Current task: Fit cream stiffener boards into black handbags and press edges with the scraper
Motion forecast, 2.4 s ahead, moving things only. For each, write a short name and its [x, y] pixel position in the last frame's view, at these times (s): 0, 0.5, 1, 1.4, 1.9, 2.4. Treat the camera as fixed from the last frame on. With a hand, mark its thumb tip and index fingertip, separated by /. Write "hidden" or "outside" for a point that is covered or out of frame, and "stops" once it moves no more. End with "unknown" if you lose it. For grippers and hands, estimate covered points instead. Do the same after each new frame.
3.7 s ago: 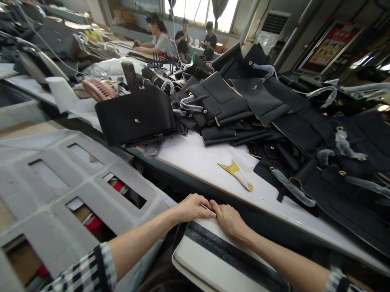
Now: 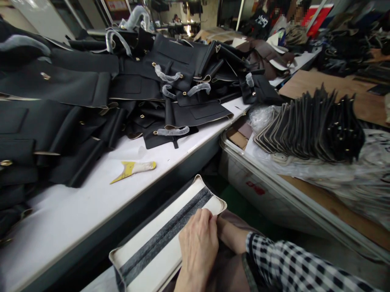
left hand: [211, 218]/[212, 225] [211, 215]/[211, 222] [209, 214]/[211, 220] [210, 214]/[211, 219] [200, 237]/[201, 236] [191, 236]/[193, 243]

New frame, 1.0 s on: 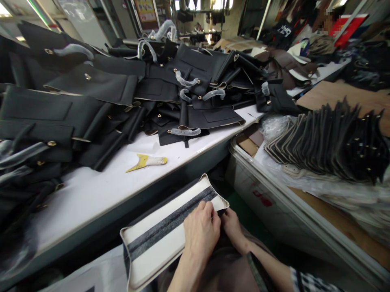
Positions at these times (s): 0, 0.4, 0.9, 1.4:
left hand: [212, 212]/[212, 217] [212, 212]/[212, 217] [201, 231]/[202, 231] [193, 229]/[194, 236]

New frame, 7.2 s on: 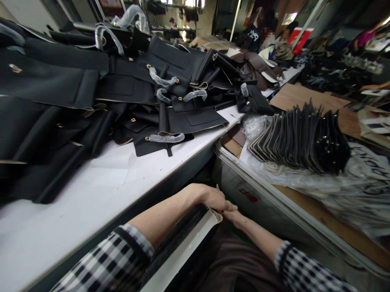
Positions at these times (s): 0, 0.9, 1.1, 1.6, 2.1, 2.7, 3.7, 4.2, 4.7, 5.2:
black handbag with cream stiffener board: [183, 250] [183, 237] [183, 237] [182, 235] [182, 234] [181, 233] [171, 265] [177, 254] [177, 255] [179, 251]
yellow scraper with taped handle: hidden [233, 229] [231, 229] [228, 230] [224, 231] [221, 230] [210, 242] [243, 227] [220, 209] [221, 209]
left hand: [237, 212]/[223, 217] [217, 218]/[225, 206] [217, 218]/[225, 208] [216, 218]/[225, 208] [213, 216]/[225, 210] [210, 217]/[221, 215] [212, 200]/[199, 173] [209, 204]/[199, 175] [207, 203]/[203, 174] [207, 205]/[200, 173]
right hand: [218, 200]/[218, 207] [227, 221]/[234, 233] [225, 221]/[233, 233] [221, 222]/[225, 234] [218, 220]/[221, 235] [215, 219]/[220, 233] [208, 220]/[205, 247] [233, 221]/[226, 222] [213, 210]/[211, 213] [214, 210]/[209, 204]

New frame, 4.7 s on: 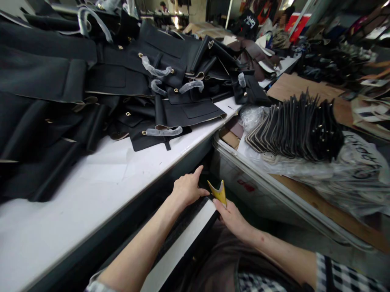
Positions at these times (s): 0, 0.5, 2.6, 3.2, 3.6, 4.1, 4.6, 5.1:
black handbag with cream stiffener board: [181, 243] [183, 240] [185, 225] [184, 224] [185, 224] [186, 222] [186, 220] [186, 219]
yellow scraper with taped handle: [221, 199] [221, 199] hidden hidden hidden [205, 173] [200, 178] [200, 178]
left hand: [208, 194]/[203, 167] [208, 196]/[199, 165] [205, 196]/[193, 170] [199, 197]/[196, 179] [199, 197]/[198, 180] [195, 191]/[192, 176] unknown
right hand: [214, 200]/[212, 203] [214, 200]/[210, 195] unknown

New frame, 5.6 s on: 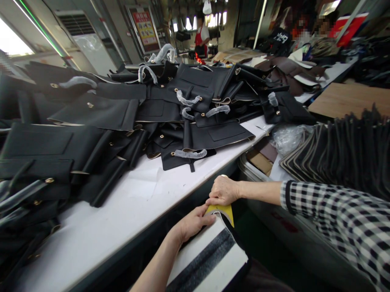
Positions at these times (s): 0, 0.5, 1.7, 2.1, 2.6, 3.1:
black handbag with cream stiffener board: [206, 260] [205, 261] [204, 262] [194, 275] stops
yellow scraper with taped handle: [223, 208] [223, 210] [226, 216] [231, 225] [233, 229] [227, 206]
left hand: [216, 219]/[220, 212] [217, 219]/[221, 214] [218, 221]/[221, 213] [213, 216]/[218, 221] [214, 218]/[217, 212] [214, 218]/[218, 216]
right hand: [207, 202]/[218, 199] [207, 203]/[218, 201] [211, 203]/[222, 206] [214, 208]/[224, 214] [220, 210]/[235, 226] [218, 210]/[216, 209]

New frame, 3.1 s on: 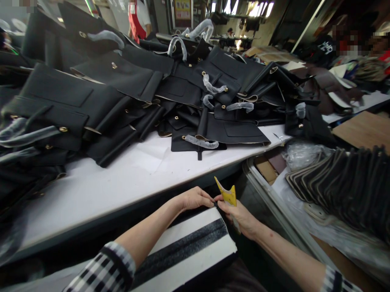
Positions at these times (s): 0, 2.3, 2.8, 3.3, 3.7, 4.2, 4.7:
black handbag with cream stiffener board: [184, 250] hidden hidden hidden [143, 271] [141, 271] [148, 272]
yellow scraper with taped handle: [229, 200] [167, 226] [126, 235] [115, 242] [116, 242] [122, 243] [131, 245]
right hand: [220, 201]/[216, 200] [150, 220]/[170, 216] [97, 243]/[123, 230] [82, 259]/[111, 238] [80, 262]/[110, 240] [88, 261]/[115, 240] [96, 261]/[125, 244]

